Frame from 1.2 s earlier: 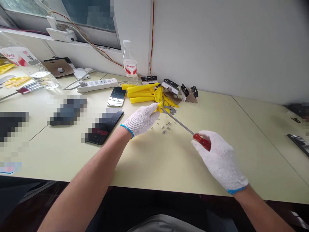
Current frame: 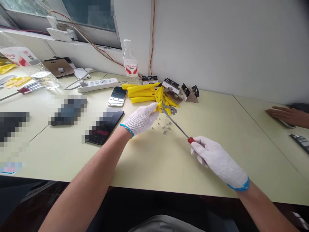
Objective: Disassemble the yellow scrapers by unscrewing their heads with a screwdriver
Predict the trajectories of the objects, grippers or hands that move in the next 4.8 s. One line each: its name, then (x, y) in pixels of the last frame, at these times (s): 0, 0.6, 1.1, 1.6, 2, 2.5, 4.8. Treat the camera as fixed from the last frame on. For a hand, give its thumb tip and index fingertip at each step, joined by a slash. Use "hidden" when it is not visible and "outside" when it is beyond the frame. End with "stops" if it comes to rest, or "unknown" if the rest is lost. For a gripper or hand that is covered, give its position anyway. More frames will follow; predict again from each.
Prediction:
red-handled screwdriver: (187, 137) (191, 140) (189, 140) (193, 132) (189, 141) (188, 140) (189, 137)
right hand: (194, 142)/(190, 147) (197, 141)/(192, 150) (197, 138)/(191, 139) (198, 139)/(193, 136) (197, 149)/(185, 152) (195, 144)/(191, 147) (194, 145)/(190, 143)

